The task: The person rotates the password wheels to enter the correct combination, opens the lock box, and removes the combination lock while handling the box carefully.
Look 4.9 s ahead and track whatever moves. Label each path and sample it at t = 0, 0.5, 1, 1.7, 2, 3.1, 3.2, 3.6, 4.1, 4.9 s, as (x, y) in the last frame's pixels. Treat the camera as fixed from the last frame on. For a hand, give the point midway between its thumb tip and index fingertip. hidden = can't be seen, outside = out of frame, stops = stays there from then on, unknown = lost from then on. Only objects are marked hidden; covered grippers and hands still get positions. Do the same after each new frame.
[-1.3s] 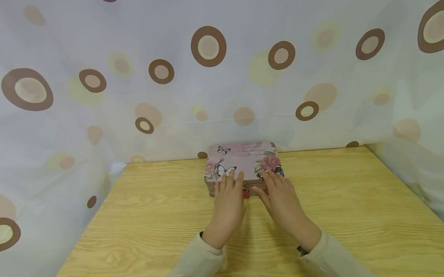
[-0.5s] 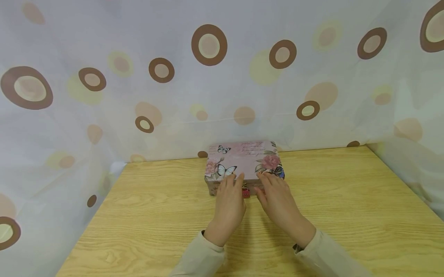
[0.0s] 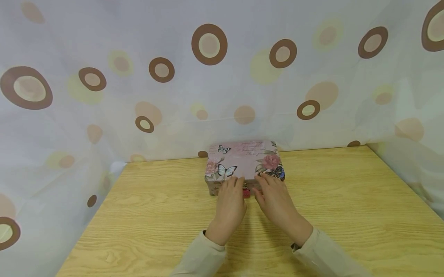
left hand: (246, 187) (245, 187) (244, 189) (244, 193) stops
right hand: (257, 182) (256, 184) (256, 185) (255, 190) stops

